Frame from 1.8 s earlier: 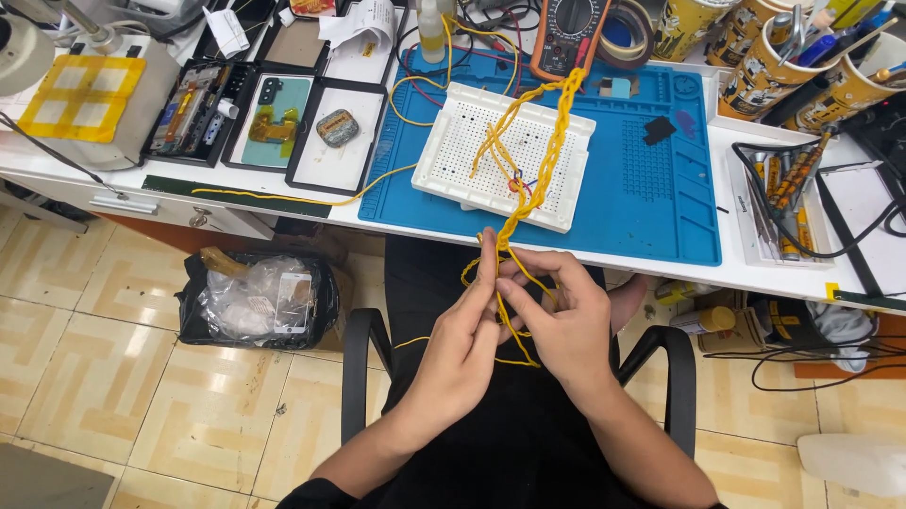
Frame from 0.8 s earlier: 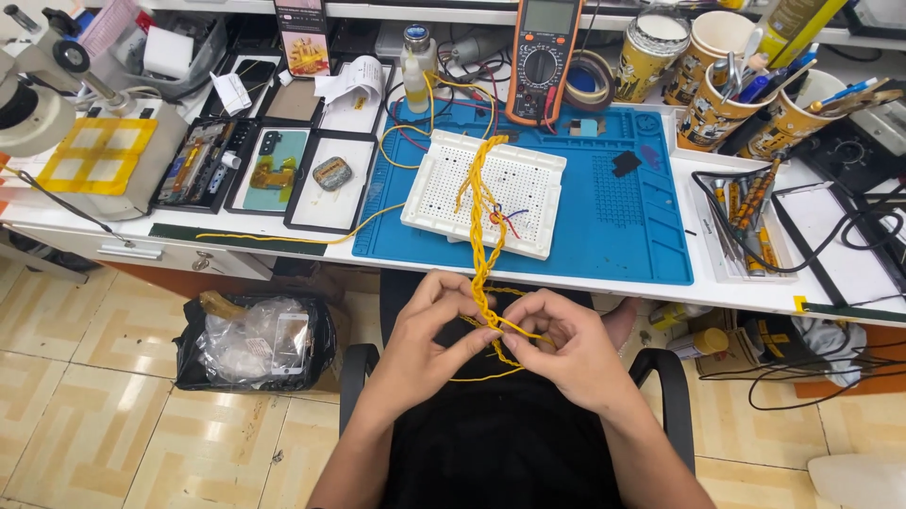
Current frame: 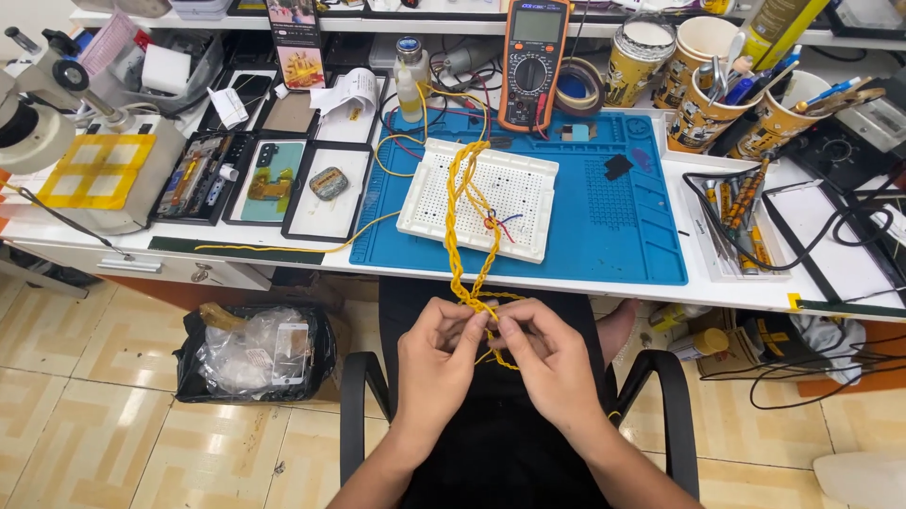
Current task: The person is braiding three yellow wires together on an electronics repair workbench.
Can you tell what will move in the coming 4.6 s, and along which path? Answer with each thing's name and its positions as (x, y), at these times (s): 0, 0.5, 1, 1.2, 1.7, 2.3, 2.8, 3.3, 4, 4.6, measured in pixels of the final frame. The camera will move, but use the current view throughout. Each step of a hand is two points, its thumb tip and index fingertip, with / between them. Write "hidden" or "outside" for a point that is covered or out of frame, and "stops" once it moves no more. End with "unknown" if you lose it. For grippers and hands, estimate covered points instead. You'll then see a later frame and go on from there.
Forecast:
braided yellow wires: (452, 243) (426, 249) (435, 243) (461, 242) (480, 240) (503, 237) (555, 246) (549, 239) (525, 241) (516, 245)
left hand: (486, 318)/(480, 320) (491, 323)/(492, 319) (484, 319)/(482, 322) (484, 322)/(485, 319) (481, 320)/(482, 305) (482, 328)/(486, 307) (485, 345)/(492, 321) (480, 326)/(488, 309) (492, 343)/(488, 335) (500, 347)/(487, 347)
right hand: (499, 324)/(490, 323) (502, 329)/(492, 317) (490, 330)/(514, 310) (495, 329)/(491, 307) (503, 330)/(492, 309) (489, 320)/(485, 314) (498, 328)/(491, 328) (489, 329)/(490, 321) (495, 342)/(501, 332) (500, 347)/(499, 338)

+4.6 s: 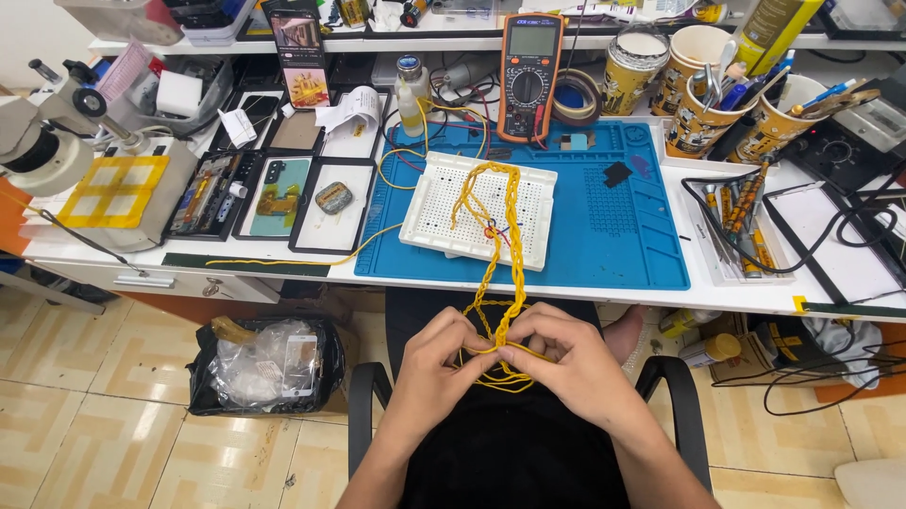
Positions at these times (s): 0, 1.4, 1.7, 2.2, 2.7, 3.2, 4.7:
braided yellow wires: (515, 252) (403, 235) (359, 228) (437, 240) (524, 251) (530, 239) (564, 208)
left hand: (501, 353)/(488, 353) (419, 325)/(418, 314) (375, 318)/(374, 311) (446, 330)/(444, 323) (500, 347)/(502, 336) (480, 335)/(478, 316) (495, 311)/(488, 308)
right hand: (501, 353)/(500, 344) (562, 341)/(578, 366) (663, 332)/(671, 355) (625, 404)/(624, 366) (508, 346)/(491, 322) (500, 325)/(504, 318) (512, 316)/(503, 303)

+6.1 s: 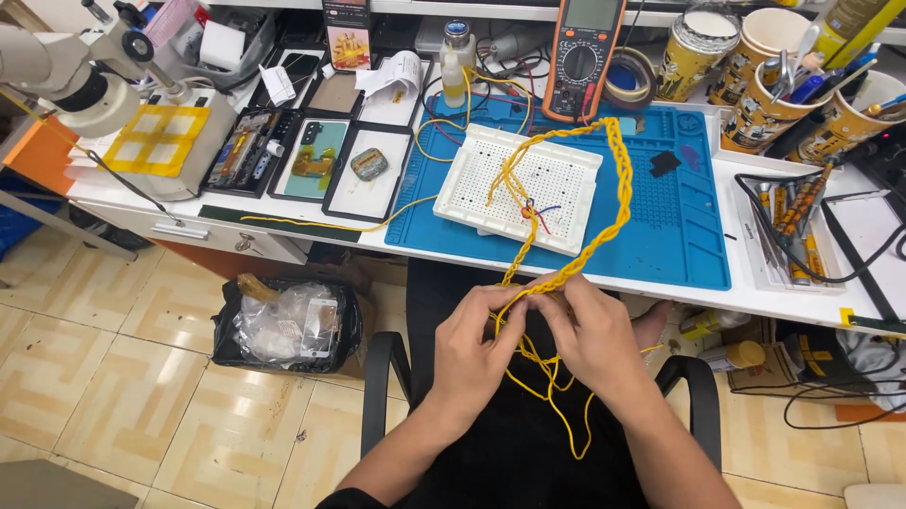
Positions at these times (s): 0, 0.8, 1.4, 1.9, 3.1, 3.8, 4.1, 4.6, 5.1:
braided yellow wires: (624, 209) (649, 189) (666, 204) (641, 206) (614, 193) (644, 221) (645, 223) (660, 226) (679, 231)
left hand: (521, 305)/(522, 294) (548, 317)/(540, 301) (553, 319)/(532, 304) (522, 281)/(519, 276) (499, 278)/(491, 280) (499, 302)/(491, 309) (538, 320)/(535, 323) (531, 308)/(530, 299) (535, 313)/(534, 299)
right hand: (536, 298)/(534, 290) (548, 287)/(539, 272) (555, 287)/(545, 272) (557, 300)/(553, 287) (552, 328)/(557, 308) (592, 358)/(592, 326) (548, 303)/(531, 297) (540, 308)/(533, 290) (541, 298)/(539, 284)

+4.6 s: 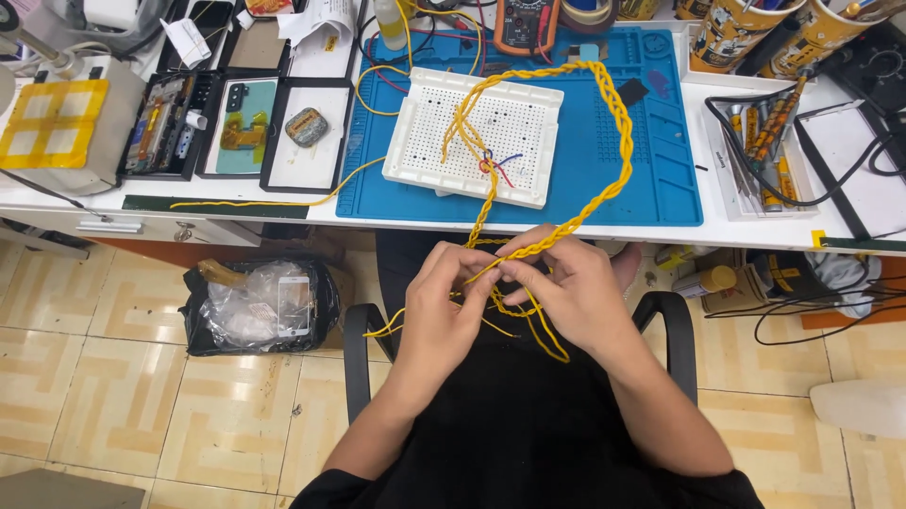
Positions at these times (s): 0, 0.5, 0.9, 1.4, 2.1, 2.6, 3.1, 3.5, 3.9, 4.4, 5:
braided yellow wires: (626, 167) (647, 169) (632, 169) (622, 150) (642, 155) (647, 170) (659, 175) (645, 183) (618, 181) (647, 170) (639, 182)
left hand: (496, 271)/(495, 261) (502, 274)/(500, 259) (504, 263)/(491, 262) (486, 245)/(485, 243) (500, 271)/(497, 265) (506, 290)/(512, 279) (497, 274)/(501, 253) (500, 301)/(505, 283) (484, 278)/(484, 279) (503, 287)/(517, 267) (496, 286)/(502, 273)
right hand: (506, 269)/(497, 251) (506, 259)/(502, 244) (515, 265)/(505, 244) (491, 285)/(502, 237) (515, 264)/(512, 241) (519, 277)/(507, 266) (513, 260)/(504, 253) (508, 290)/(487, 271) (509, 294)/(481, 270) (509, 271)/(505, 257) (529, 291)/(531, 283)

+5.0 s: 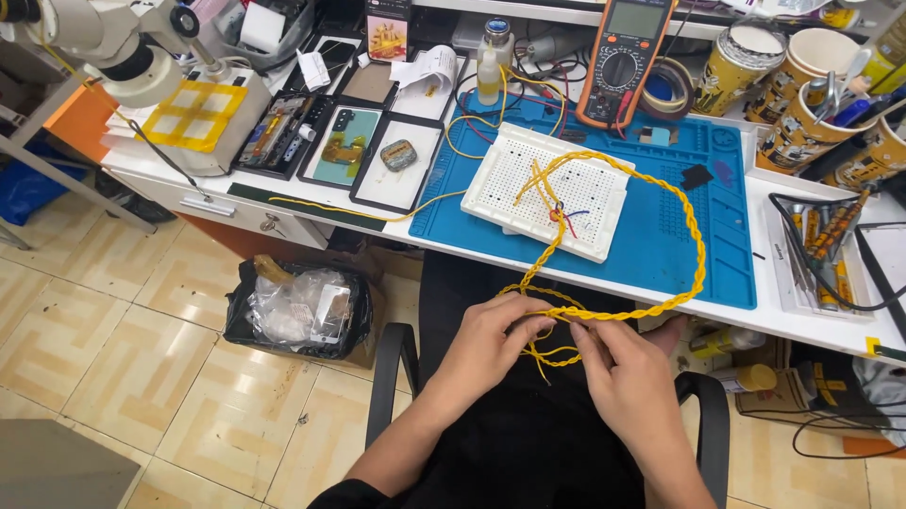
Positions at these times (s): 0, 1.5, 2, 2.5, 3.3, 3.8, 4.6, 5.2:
braided yellow wires: (699, 254) (760, 228) (781, 234) (754, 241) (746, 243) (751, 248) (724, 249) (693, 251)
left hand: (548, 324)/(555, 313) (542, 314)/(527, 331) (378, 344)/(359, 333) (527, 328)/(538, 323) (562, 314)/(570, 291) (591, 326)/(602, 328) (594, 319)/(584, 315) (595, 312)/(580, 309)
right hand: (576, 337)/(577, 331) (611, 290)/(606, 278) (710, 274)/(712, 276) (637, 297)/(634, 298) (616, 298)/(606, 291) (614, 308)/(605, 302) (613, 316)/(608, 299) (603, 319)/(594, 297)

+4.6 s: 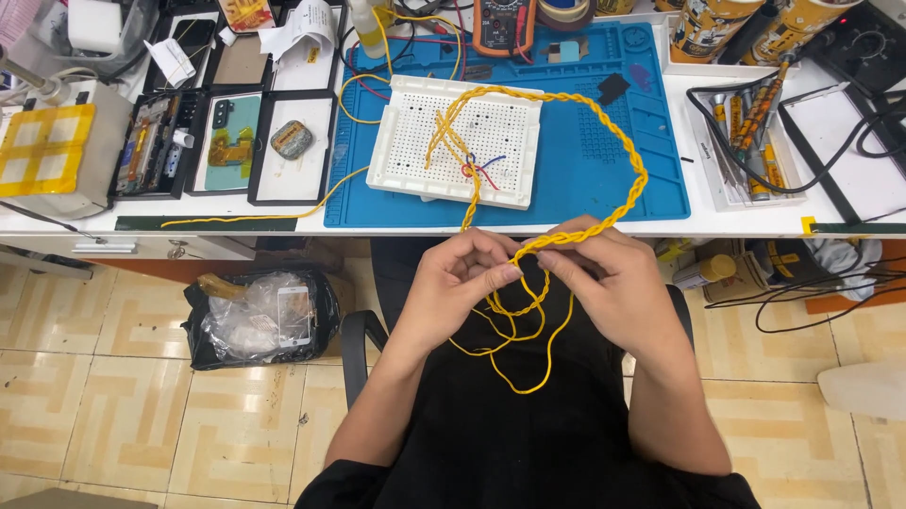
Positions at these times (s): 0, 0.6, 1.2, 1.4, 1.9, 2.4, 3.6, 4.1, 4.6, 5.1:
braided yellow wires: (637, 163) (607, 172) (592, 168) (598, 170) (581, 166) (515, 190) (573, 176) (561, 183) (565, 184) (573, 185)
left hand: (523, 269)/(513, 266) (523, 261)/(507, 262) (504, 267)/(506, 230) (512, 270)/(516, 250) (465, 245)/(470, 232) (335, 223)/(338, 216) (517, 291)/(511, 268) (508, 306)/(511, 280) (487, 276)/(487, 263) (495, 314)/(496, 276)
right hand: (540, 261)/(532, 244) (531, 267)/(517, 246) (520, 255)/(517, 247) (513, 273)/(515, 256) (502, 305)/(500, 285) (586, 377)/(607, 382) (511, 274)/(502, 264) (523, 274)/(501, 270) (503, 284)/(487, 266) (497, 295)/(498, 273)

